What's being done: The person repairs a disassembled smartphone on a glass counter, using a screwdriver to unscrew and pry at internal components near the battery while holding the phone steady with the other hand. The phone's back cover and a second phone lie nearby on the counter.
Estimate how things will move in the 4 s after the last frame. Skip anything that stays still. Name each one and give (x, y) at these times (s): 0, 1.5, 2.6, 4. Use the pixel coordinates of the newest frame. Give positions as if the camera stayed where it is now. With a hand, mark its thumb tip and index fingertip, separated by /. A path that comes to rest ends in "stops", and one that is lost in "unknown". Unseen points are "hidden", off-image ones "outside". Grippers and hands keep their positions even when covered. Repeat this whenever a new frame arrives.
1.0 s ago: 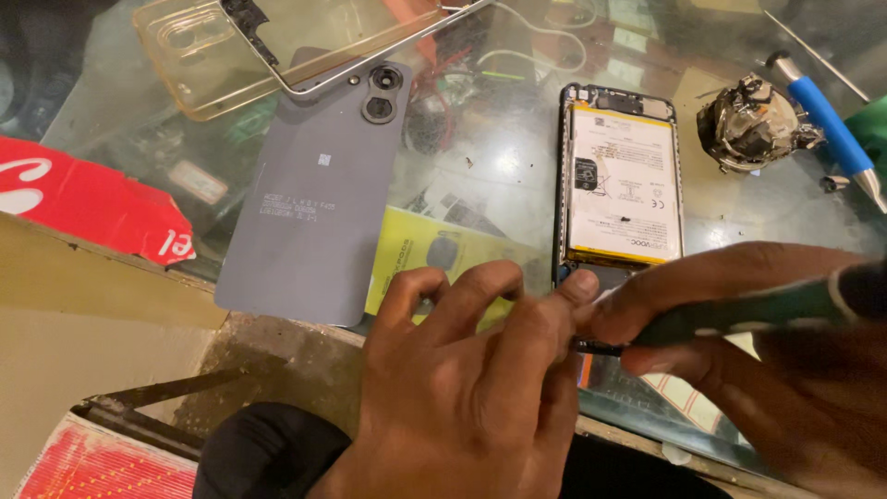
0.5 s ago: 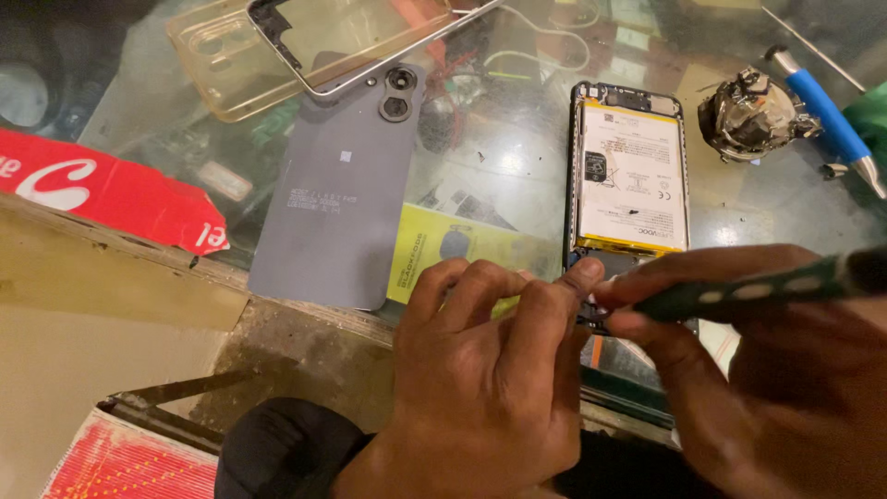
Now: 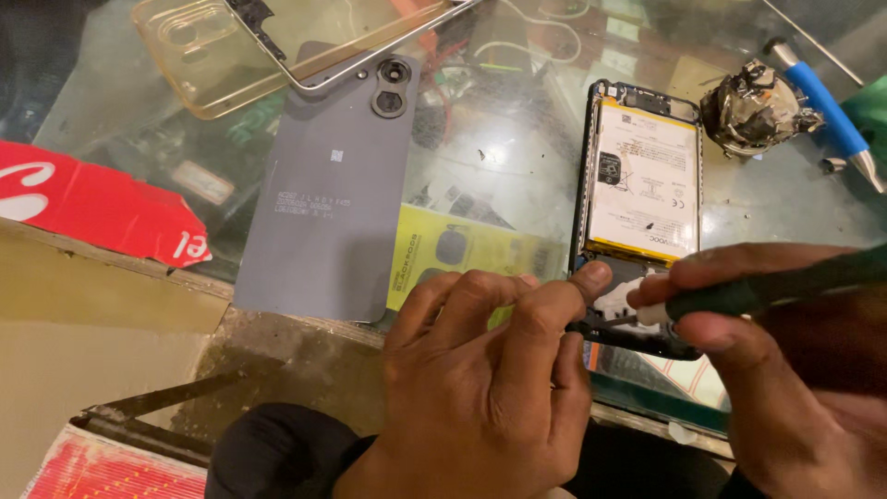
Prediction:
green-handled screwdriver: (755, 292) (784, 257) (829, 377) (810, 373)
opened smartphone with exposed battery: (639, 215) (641, 215) (648, 221) (660, 226)
left hand: (560, 343)/(590, 265) (576, 355)/(595, 295) (577, 342)/(587, 300) (654, 362)/(668, 334)
right hand: (685, 303)/(682, 284) (710, 293)/(708, 257) (796, 387)/(823, 357) (759, 370)/(784, 337)

